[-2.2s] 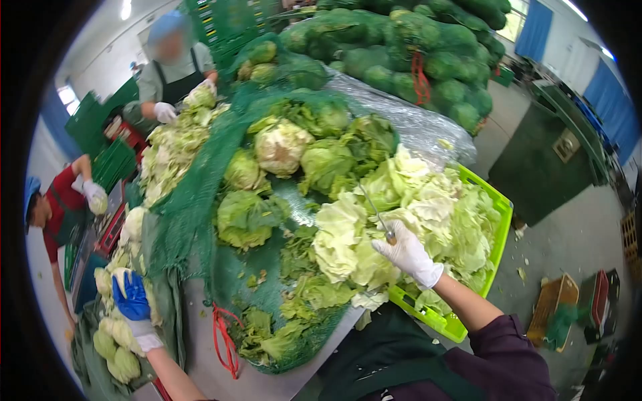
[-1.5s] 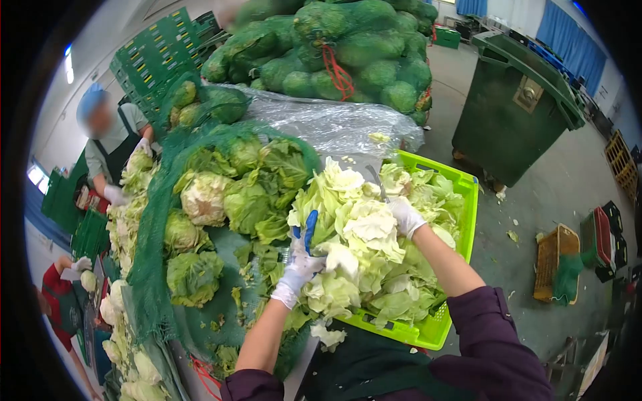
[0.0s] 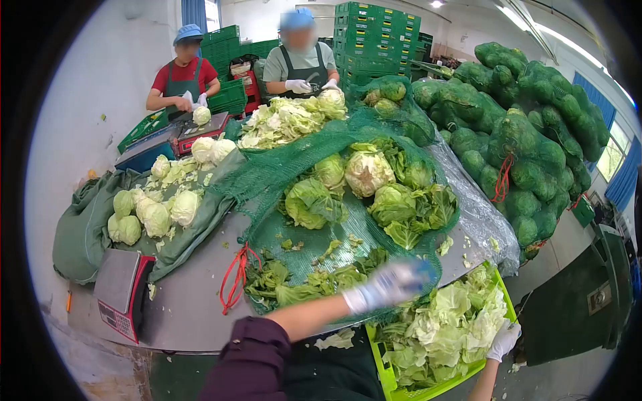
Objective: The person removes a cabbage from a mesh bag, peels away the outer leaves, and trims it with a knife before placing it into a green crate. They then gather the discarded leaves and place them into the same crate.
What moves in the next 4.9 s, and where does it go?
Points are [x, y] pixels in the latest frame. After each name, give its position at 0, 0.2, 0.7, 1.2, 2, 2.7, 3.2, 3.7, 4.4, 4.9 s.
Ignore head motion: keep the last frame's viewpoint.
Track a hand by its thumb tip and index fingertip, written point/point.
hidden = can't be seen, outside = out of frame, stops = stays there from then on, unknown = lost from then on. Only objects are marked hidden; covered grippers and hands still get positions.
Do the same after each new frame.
knife: hidden hidden [342, 233] [377, 248] [391, 293] hidden hidden [389, 261] [398, 273] [407, 285]
green cabbage: [311, 204] [311, 204] [300, 245] [352, 251] [353, 272] [352, 258] [357, 263] [362, 271] [355, 267] [388, 283]
left hand: [414, 288]/[429, 273] [339, 186]/[339, 169] [291, 259]/[282, 236] [323, 252]/[320, 229] [360, 268]/[363, 251] [366, 242]/[365, 233] [370, 268]/[366, 248] [365, 273]/[363, 248] [346, 266]/[348, 239] [400, 288]/[399, 258]
right hand: [503, 319]/[506, 324] [479, 305]/[480, 310] [329, 252]/[344, 237] [358, 274]/[384, 250] [389, 306]/[403, 292] [382, 282]/[384, 280] [374, 295]/[377, 293] [389, 276]/[391, 272] [466, 300]/[474, 305] [407, 300]/[431, 285]

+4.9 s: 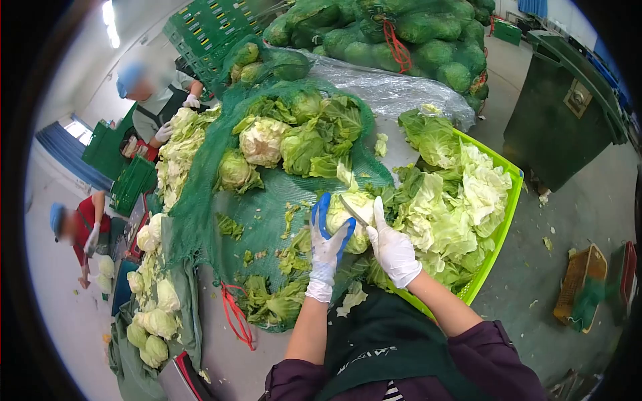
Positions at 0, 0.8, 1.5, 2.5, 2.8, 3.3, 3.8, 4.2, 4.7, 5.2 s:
knife: [357, 216] [367, 210] [373, 196] [362, 199] [332, 191] [335, 181] [350, 189] [372, 206] [383, 193] [363, 219]
green cabbage: [349, 221] [333, 231] [331, 235] [325, 233] [330, 230] [326, 237] [340, 224] [352, 220] [359, 227] [333, 222]
left hand: [349, 225]/[328, 198] [326, 239]/[312, 213] [330, 242]/[307, 224] [311, 237]/[295, 219] [330, 241]/[307, 218] [326, 253]/[300, 233] [336, 272]/[325, 252] [355, 216]/[336, 191] [359, 231]/[339, 209] [319, 216]/[309, 200]
right hand: [368, 230]/[382, 198] [367, 214]/[381, 192] [373, 194]/[377, 199] [362, 199]/[377, 201] [326, 225]/[346, 191] [329, 196]/[349, 187] [345, 219]/[350, 204] [368, 213]/[383, 203] [379, 193]/[387, 210] [358, 225]/[372, 203]

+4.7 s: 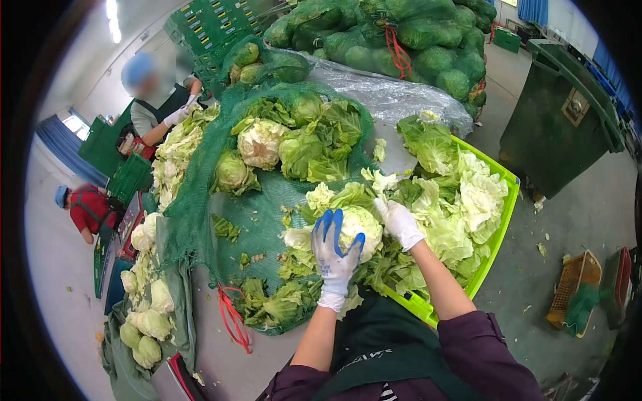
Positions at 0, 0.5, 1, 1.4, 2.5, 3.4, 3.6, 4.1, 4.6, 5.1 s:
knife: [381, 198] [361, 224] [360, 215] [375, 192] [388, 181] [357, 196] [340, 193] [338, 218] [359, 210] [352, 223]
green cabbage: [357, 233] [331, 226] [347, 214] [331, 233] [350, 230] [335, 223] [331, 227] [303, 223] [335, 233] [307, 235]
bunch of green cabbage leaves: hidden hidden hidden [346, 195] [371, 200] [380, 202] stops
left hand: [358, 236]/[338, 213] [318, 220]/[308, 204] [354, 227]/[332, 197] [330, 243]/[310, 216] [350, 247]/[335, 211] [344, 243]/[319, 204] [343, 246]/[315, 202] [295, 244]/[262, 203] [335, 255]/[297, 206] [272, 253]/[296, 223]
right hand: [377, 198]/[385, 215] [356, 230]/[371, 208] [361, 222]/[376, 210] [370, 206]/[374, 212] [381, 210]/[386, 211] [349, 207]/[360, 197] [348, 212]/[353, 215] [341, 240]/[342, 220] [351, 231]/[364, 195] [434, 198]/[456, 176]

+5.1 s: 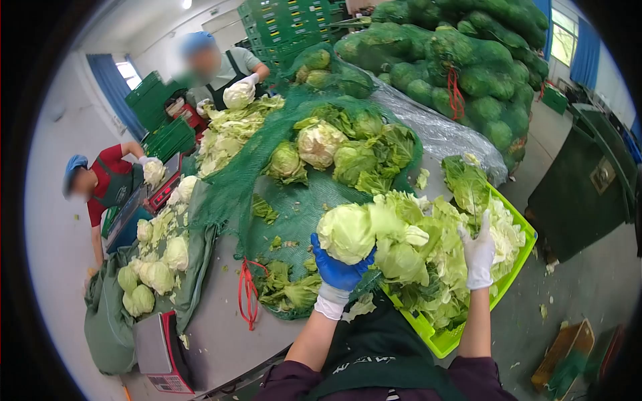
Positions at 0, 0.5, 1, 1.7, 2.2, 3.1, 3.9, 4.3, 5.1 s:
knife: [396, 227] [386, 237] [396, 227] [415, 223] hidden hidden hidden hidden hidden
green cabbage: [347, 233] [346, 241] [358, 254] [155, 248] [164, 228] stops
green cabbage with browned base: [392, 147] [392, 147] [392, 147] [392, 147] [392, 147] [392, 147] [392, 147] [392, 147] [356, 191]
green mesh bag with red drawstring: [306, 200] [306, 200] [306, 200] [306, 200] [306, 200] [306, 200] [306, 200] [313, 208] [283, 219]
bunch of green cabbage leaves: [406, 236] [406, 236] [406, 236] [406, 236] [402, 233] [452, 251] [449, 259] [448, 254] [439, 265]
left hand: [316, 236]/[345, 217] [308, 242]/[337, 223] [313, 251]/[348, 234] [144, 250]/[148, 240] [324, 299]/[343, 267] [453, 292]/[463, 276] [417, 286]/[427, 253] [333, 264]/[340, 254] [202, 317]/[207, 307]
right hand: [462, 228]/[485, 213] [397, 249]/[396, 224] [380, 252]/[383, 237] [405, 241]/[409, 244] [394, 246]/[419, 210] [473, 262]/[475, 255] [436, 256]/[460, 232] [454, 239]/[461, 239] [406, 197]/[412, 186]

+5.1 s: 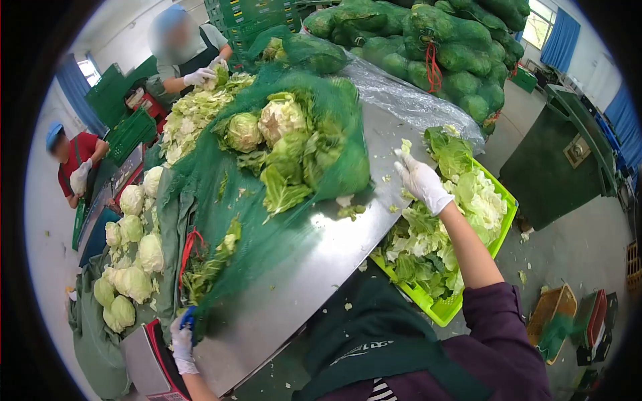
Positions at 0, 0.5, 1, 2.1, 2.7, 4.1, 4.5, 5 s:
knife: hidden hidden [428, 177] [309, 224] [327, 241] [339, 222] [337, 192] [328, 205]
green cabbage with browned base: [339, 163] [337, 169] [341, 179] [280, 249] [307, 234] [310, 227] [293, 234] [296, 244]
left hand: [188, 322]/[191, 310] [289, 207]/[276, 185] [361, 261]/[356, 260] [264, 254]/[245, 231] [333, 249]/[295, 212] [326, 215]/[306, 186] [284, 234]/[272, 211] [301, 254]/[269, 217]
right hand: [398, 166]/[402, 155] [376, 146]/[379, 141] [441, 189]/[445, 187] [320, 249]/[320, 227] [335, 255]/[341, 248] [349, 240]/[349, 222] [351, 212]/[348, 206] [310, 232]/[312, 202]

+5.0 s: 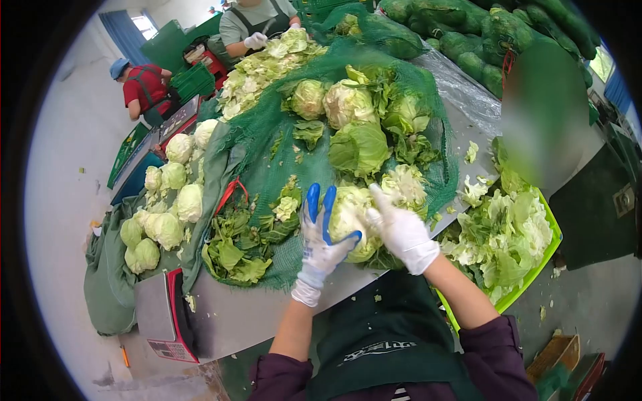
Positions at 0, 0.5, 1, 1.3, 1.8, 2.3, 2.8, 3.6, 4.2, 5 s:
knife: [388, 191] [375, 205] [357, 224] [344, 220] [374, 176] [343, 210] [340, 200] [334, 181] [360, 209] hidden
green cabbage with browned base: [351, 224] [352, 231] [323, 233] [330, 228] [325, 231] [333, 223] [334, 233] [325, 226] [343, 219] [355, 223]
left hand: [354, 235]/[330, 190] [355, 248]/[341, 209] [317, 244]/[293, 229] [335, 233]/[307, 217] [308, 234]/[279, 209] [327, 215]/[315, 189] [328, 240]/[311, 208] [305, 258]/[290, 238] [353, 213]/[327, 191] [361, 237]/[341, 203]
right hand: [369, 215]/[377, 184] [351, 185]/[366, 186] [353, 231]/[362, 209] [355, 233]/[375, 208] [377, 195]/[379, 198] [356, 222]/[373, 202] [348, 205]/[379, 179] [328, 220]/[337, 196] [357, 209]/[377, 191] [348, 189]/[376, 176]

